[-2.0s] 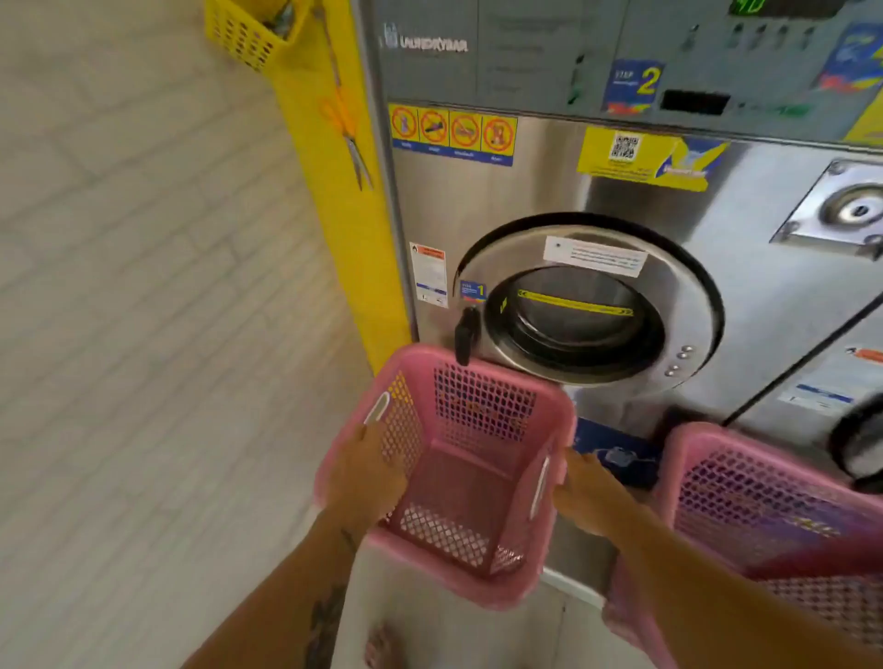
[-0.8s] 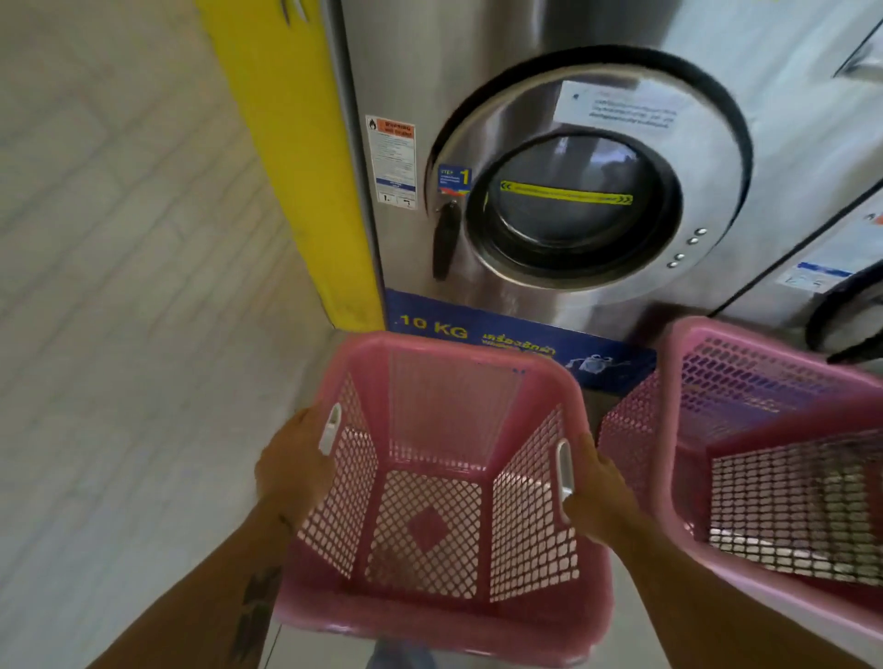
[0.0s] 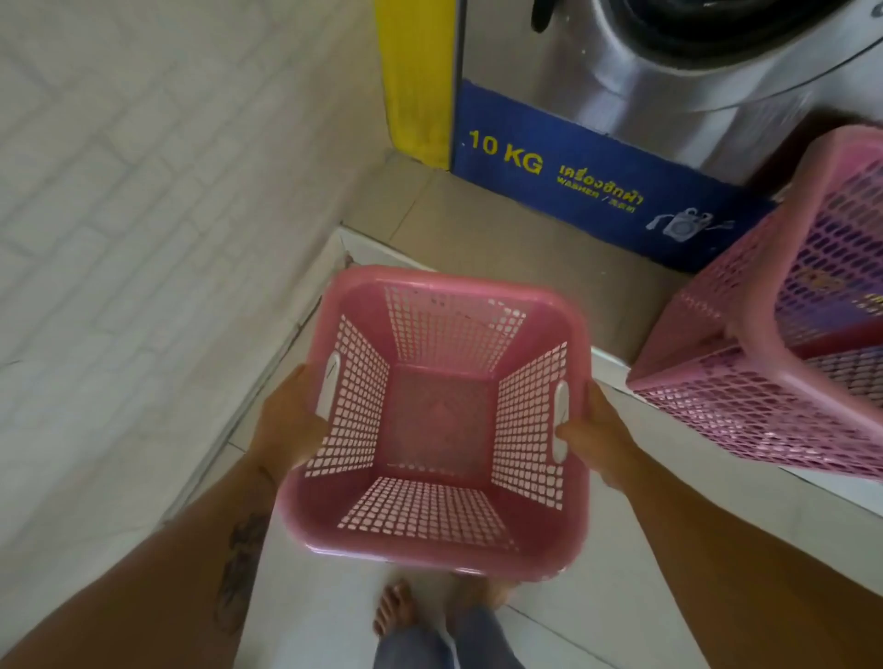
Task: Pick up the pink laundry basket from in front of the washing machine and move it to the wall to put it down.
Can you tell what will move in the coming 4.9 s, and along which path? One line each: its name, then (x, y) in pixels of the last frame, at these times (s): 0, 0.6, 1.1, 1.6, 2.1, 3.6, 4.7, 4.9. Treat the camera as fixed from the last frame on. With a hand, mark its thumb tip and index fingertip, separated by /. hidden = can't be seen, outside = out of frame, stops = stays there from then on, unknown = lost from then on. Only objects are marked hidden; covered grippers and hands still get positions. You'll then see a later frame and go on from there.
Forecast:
pink laundry basket: (439, 422) (403, 342) stops
pink laundry basket: (780, 317) (780, 317) (780, 317) (780, 317) (829, 353) (748, 532) (763, 498) (763, 498)
left hand: (313, 419)/(324, 360) (358, 396)/(394, 366) outside outside outside (702, 492)/(721, 428) outside outside
right hand: (563, 435)/(560, 390) (691, 483)/(689, 425) outside outside outside outside unknown

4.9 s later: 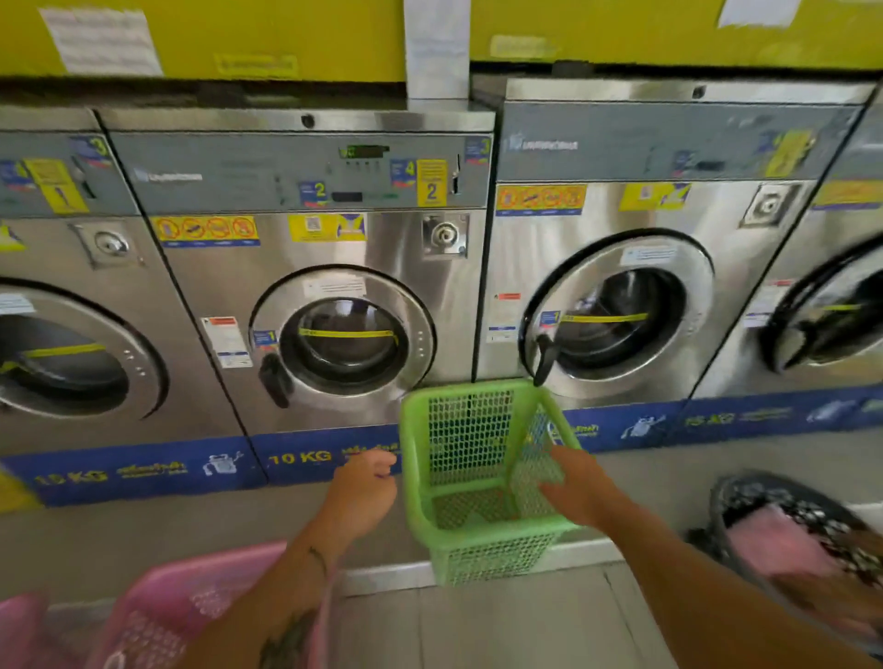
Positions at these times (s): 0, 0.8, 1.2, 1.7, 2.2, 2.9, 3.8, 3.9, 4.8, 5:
green laundry basket: (494, 479) (501, 509) (501, 522) (526, 627) (495, 635) (418, 572) stops
left hand: (394, 482)/(410, 467) (429, 462)/(414, 431) (418, 493)/(407, 455) (431, 608)/(413, 551) (408, 644)/(389, 588) (398, 605)/(401, 583) outside outside outside outside
right hand: (546, 487)/(550, 454) (564, 439)/(563, 414) (580, 475)/(565, 436) (614, 562)/(596, 515) (571, 607)/(564, 552) (555, 584)/(549, 548) outside/(232, 634) outside outside outside

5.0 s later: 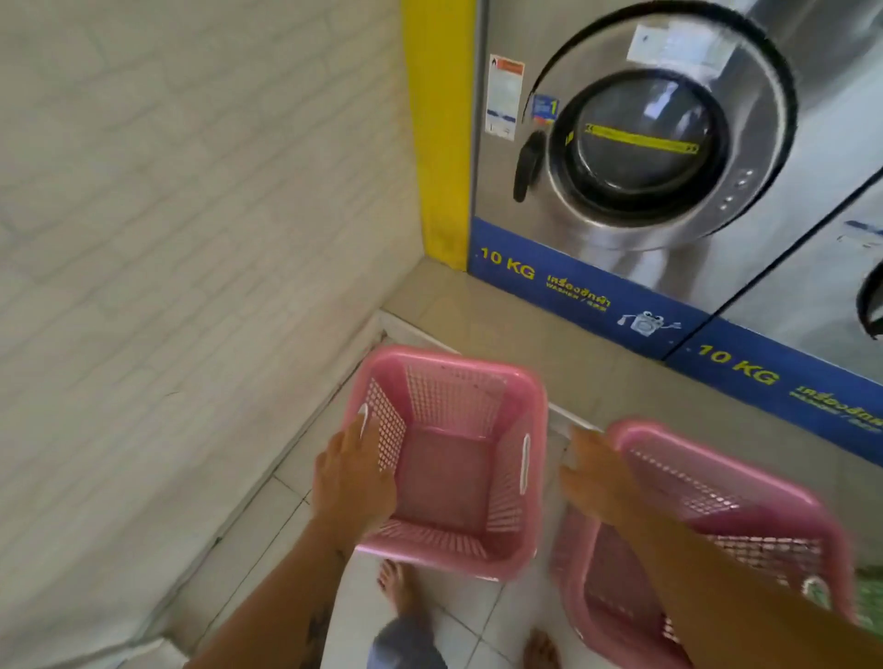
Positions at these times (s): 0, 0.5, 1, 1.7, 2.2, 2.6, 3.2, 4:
pink laundry basket: (444, 459) (433, 450) (408, 456) outside hidden hidden hidden hidden
left hand: (387, 461)/(377, 414) (363, 455)/(360, 394) (306, 460)/(296, 400) outside unknown
right hand: (558, 469)/(561, 436) (514, 448)/(538, 415) (518, 429)/(513, 376) outside/(347, 638) unknown

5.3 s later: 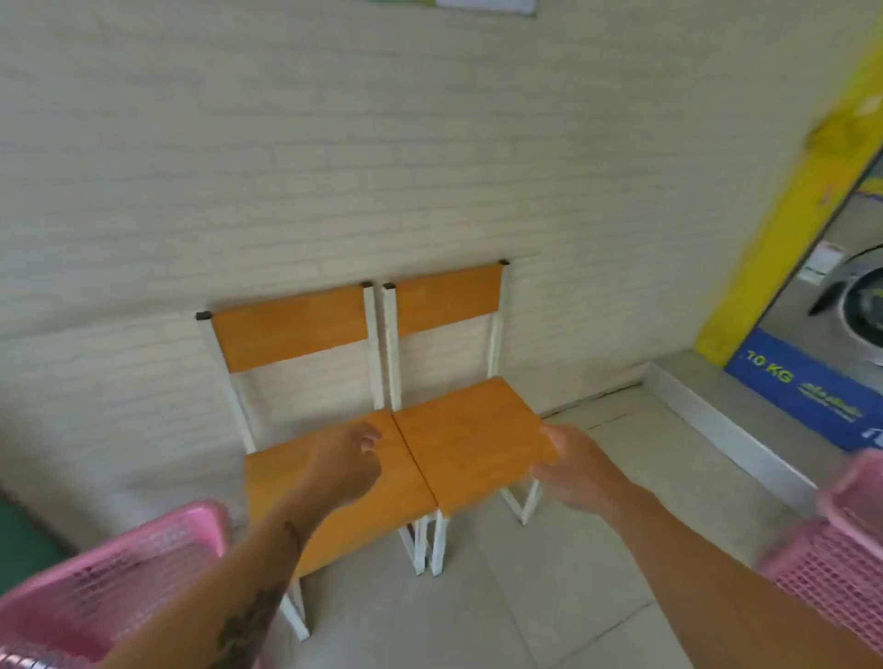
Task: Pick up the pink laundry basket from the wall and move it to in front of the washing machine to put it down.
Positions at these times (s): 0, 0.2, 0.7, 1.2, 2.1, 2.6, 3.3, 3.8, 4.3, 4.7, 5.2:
pink laundry basket: (835, 552) (835, 552) (835, 552) (835, 552) outside outside outside outside (567, 602) (295, 528) (59, 547)
left hand: (365, 456)/(383, 437) (519, 416)/(536, 408) (744, 355)/(756, 357) outside outside (882, 487)/outside outside (839, 542)/(803, 465) outside/(429, 612) (31, 627)/outside outside
right hand: (532, 464)/(536, 427) (688, 459)/(692, 425) outside outside outside outside outside outside (647, 466)/(618, 408) (396, 395)/(374, 335) (196, 428)/(183, 372)

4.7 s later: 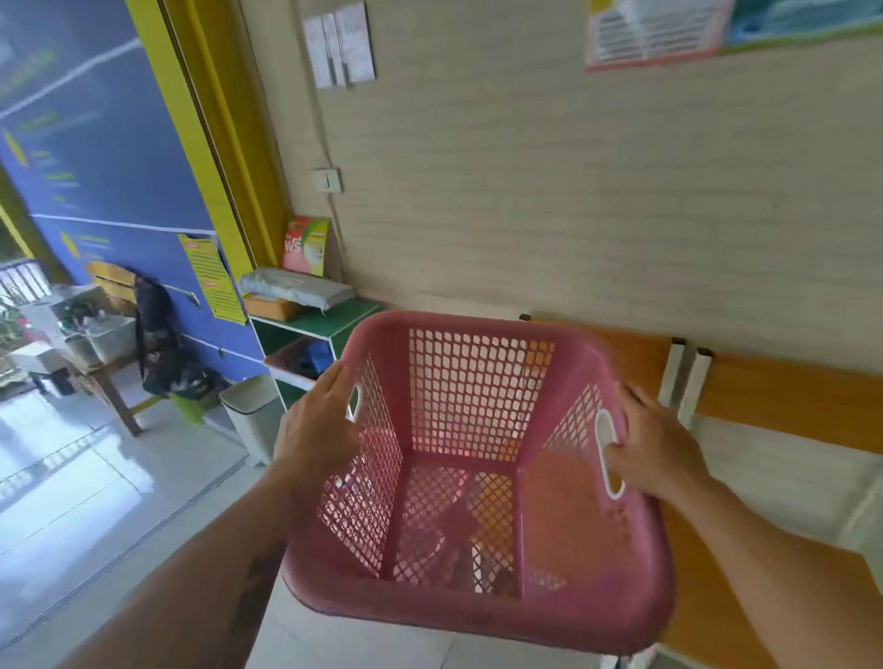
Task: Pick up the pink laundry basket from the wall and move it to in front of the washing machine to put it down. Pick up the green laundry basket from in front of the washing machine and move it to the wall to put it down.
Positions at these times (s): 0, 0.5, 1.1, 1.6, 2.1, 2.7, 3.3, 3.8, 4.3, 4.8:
pink laundry basket: (479, 480) (383, 397) (385, 463) (378, 487) stops
left hand: (351, 410)/(362, 358) (315, 351)/(320, 321) (334, 441)/(347, 414) (345, 450)/(353, 444) (401, 410)/(418, 405) (860, 614)/outside unknown
right hand: (604, 434)/(613, 372) (470, 383)/(481, 344) (453, 467)/(464, 431) (446, 475)/(464, 454) (516, 478)/(542, 462) outside unknown

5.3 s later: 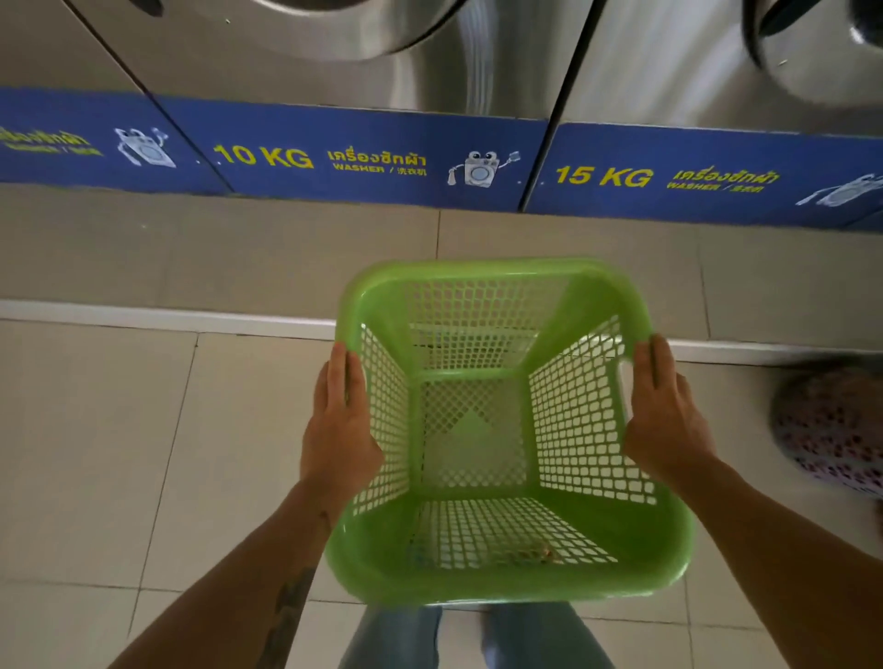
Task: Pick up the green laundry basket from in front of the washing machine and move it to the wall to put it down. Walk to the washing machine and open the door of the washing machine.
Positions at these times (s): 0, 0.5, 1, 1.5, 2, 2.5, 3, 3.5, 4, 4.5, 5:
green laundry basket: (504, 430) (449, 480) outside hidden hidden hidden hidden hidden hidden hidden hidden
left hand: (363, 439)/(353, 359) (3, 631)/outside unknown
right hand: (635, 438)/(643, 345) (751, 523)/(744, 300) unknown

